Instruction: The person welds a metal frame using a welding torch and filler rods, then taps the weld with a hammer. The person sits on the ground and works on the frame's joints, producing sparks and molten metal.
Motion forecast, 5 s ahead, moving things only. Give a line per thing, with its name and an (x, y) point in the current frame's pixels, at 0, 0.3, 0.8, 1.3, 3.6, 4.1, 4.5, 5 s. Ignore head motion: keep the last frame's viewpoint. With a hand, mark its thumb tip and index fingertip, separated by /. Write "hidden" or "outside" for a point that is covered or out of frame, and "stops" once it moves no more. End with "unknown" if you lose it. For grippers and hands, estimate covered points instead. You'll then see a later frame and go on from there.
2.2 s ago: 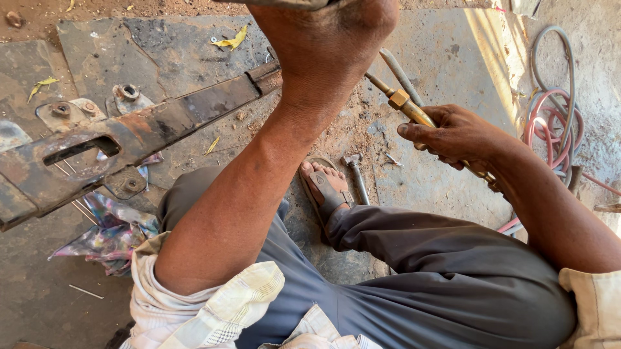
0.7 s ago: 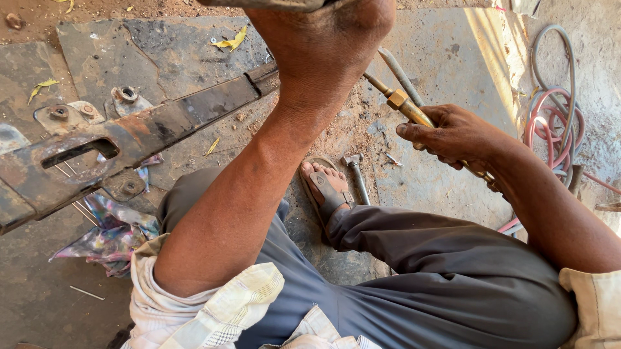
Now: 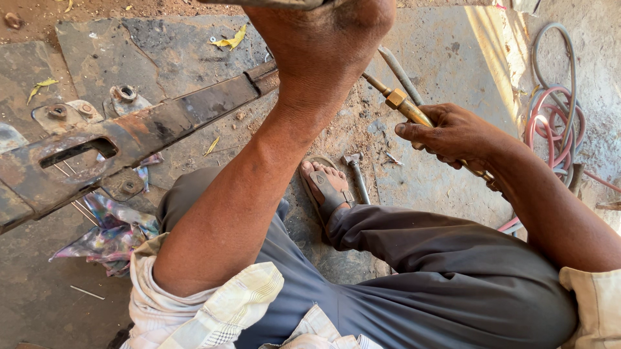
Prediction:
metal swingarm frame: (184, 114) (183, 116) (183, 116) (184, 117) hidden (359, 82) (349, 117) (331, 132)
brass welding torch: (408, 109) (407, 110) (407, 110) (406, 110) (411, 113) (462, 193) (445, 255) (449, 244)
left hand: outside/(357, 13) outside/(359, 8) outside/(354, 8) outside/(348, 3) unknown
right hand: (397, 129)/(409, 139) (397, 130)/(407, 140) (395, 130)/(406, 140) (394, 131)/(406, 142) (393, 135)/(403, 139) (441, 215)/(443, 213) (414, 262)/(410, 271) (420, 249)/(420, 251)

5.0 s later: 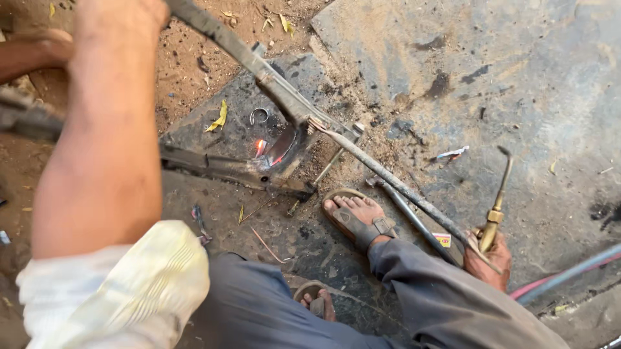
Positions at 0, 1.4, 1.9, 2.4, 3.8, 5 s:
metal swingarm frame: (286, 155) (292, 163) (287, 158) (311, 153) (325, 149) (330, 149)
brass welding torch: (491, 227) (474, 230) (446, 214) stops
small steel hammer: (408, 213) (408, 213) (381, 217) (270, 113) (306, 71) (324, 137)
left hand: outside (244, 6)/(239, 5) (281, 238)/(265, 211) (279, 235)/(282, 229) (300, 219)/(304, 221) (307, 222)/(308, 224)
right hand: (469, 232)/(476, 234) (486, 253)/(491, 230) (397, 240)/(402, 229) (315, 148)/(303, 114) (333, 122)/(324, 109) (342, 141)/(325, 114)

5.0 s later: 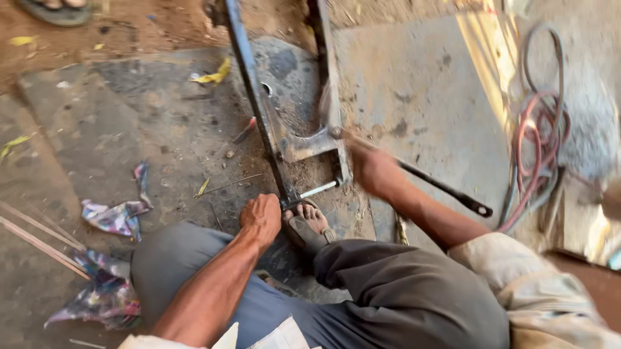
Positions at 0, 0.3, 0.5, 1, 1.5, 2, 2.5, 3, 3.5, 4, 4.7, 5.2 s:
brass welding torch: (401, 229) (401, 229) (401, 229) (401, 229) (401, 229) (401, 229) (401, 229) (420, 237) (393, 238) (386, 241) (376, 198) (381, 203)
small steel hammer: (343, 138) (343, 142) (348, 94) (337, 105) (343, 143) (331, 139) (371, 218) (360, 237) stops
thin filler rod: (215, 217) (215, 217) (215, 217) (215, 217) (215, 217) (215, 217) (215, 217) (208, 238) hidden hidden hidden hidden
left hand: (276, 213)/(274, 214) (275, 212)/(274, 211) (278, 214)/(274, 214) (275, 211)/(274, 210) (269, 211)/(271, 211) (267, 214)/(268, 216) (235, 172)/(234, 175) (220, 240)/(232, 221) (214, 263)/(218, 247) (176, 262)/(175, 255) (155, 279)/(155, 280) (75, 263)/(84, 265)
right hand: (361, 147)/(351, 118) (362, 147)/(346, 122) (360, 140)/(349, 106) (357, 152)/(347, 128) (352, 166)/(347, 143) (346, 173)/(336, 154) (367, 237)/(376, 228) (373, 245)/(378, 235) (396, 251)/(399, 243) (381, 248)/(381, 250) (368, 222)/(365, 215) (369, 208)/(369, 217)

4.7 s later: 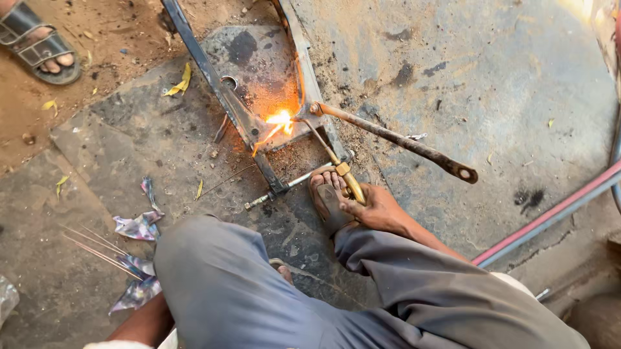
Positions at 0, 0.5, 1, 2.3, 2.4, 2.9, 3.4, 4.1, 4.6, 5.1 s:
brass welding torch: (349, 179) (356, 183) (347, 167) stops
thin filler rod: hidden hidden (230, 136) (283, 142) stops
left hand: (168, 268)/(168, 268) (100, 259)/(107, 260) (171, 122)/(179, 118) (245, 131)/(243, 132) stops
right hand: (343, 205)/(346, 197) (343, 191)/(350, 199) (335, 177)/(351, 186) (337, 190)/(351, 194) (336, 189)/(351, 195) (334, 181)/(350, 192) (337, 183)/(353, 193) (339, 179)/(350, 183) (339, 187)/(350, 186) (336, 183)/(350, 192)

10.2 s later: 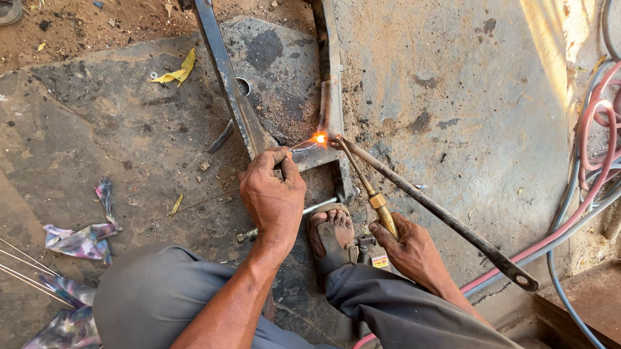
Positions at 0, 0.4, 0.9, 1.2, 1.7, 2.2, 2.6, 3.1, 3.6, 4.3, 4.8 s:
brass welding torch: (382, 211) (381, 211) (382, 211) (385, 209) (392, 203) stops
left hand: (289, 155)/(286, 154) (288, 156)/(287, 154) (288, 156)/(286, 154) (289, 158)/(287, 156) (293, 166)/(289, 167) (293, 165)/(289, 165) (294, 171)/(290, 172) stops
right hand: (373, 226)/(382, 235) (372, 225)/(383, 235) (372, 226)/(385, 236) (375, 225)/(381, 233) (384, 221)/(393, 233) (385, 216)/(394, 230) (384, 216)/(392, 231) (383, 216)/(389, 229) (383, 217)/(388, 230) (381, 218)/(382, 230) (384, 218)/(386, 226)

